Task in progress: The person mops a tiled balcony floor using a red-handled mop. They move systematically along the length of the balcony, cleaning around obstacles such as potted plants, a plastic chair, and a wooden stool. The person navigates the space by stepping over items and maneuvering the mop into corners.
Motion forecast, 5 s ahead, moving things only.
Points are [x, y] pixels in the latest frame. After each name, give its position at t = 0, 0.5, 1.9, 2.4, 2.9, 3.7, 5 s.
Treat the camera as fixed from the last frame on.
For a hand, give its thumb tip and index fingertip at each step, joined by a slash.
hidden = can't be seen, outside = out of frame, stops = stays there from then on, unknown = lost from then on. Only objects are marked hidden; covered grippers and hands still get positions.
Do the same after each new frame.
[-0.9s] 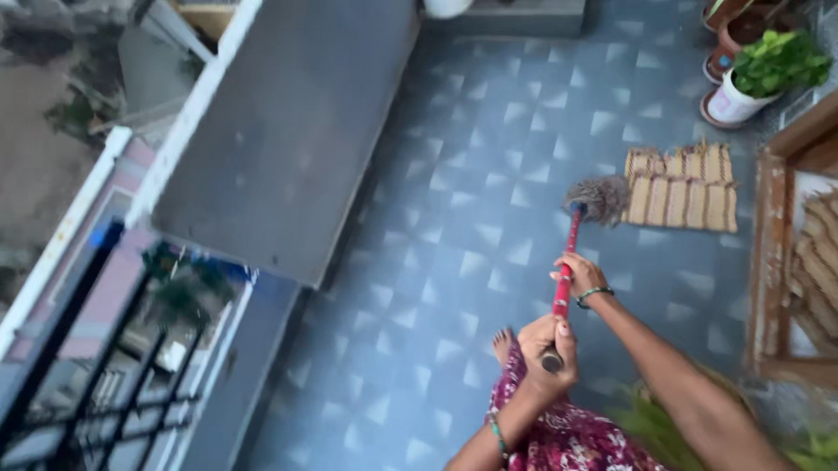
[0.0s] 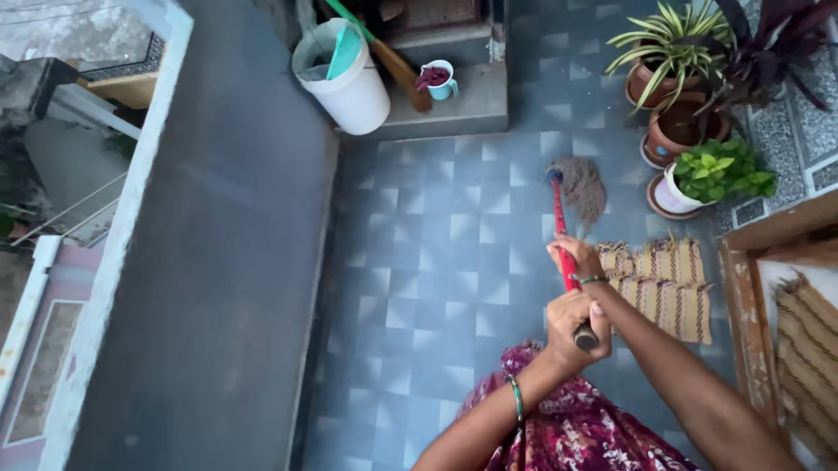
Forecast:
red-handled string mop: [560, 222] [567, 73] outside outside outside outside outside
left hand: [598, 304]/[591, 323] [593, 99]/[588, 115] outside outside outside outside outside
right hand: [547, 246]/[550, 242] [555, 131]/[554, 128] outside outside outside outside outside

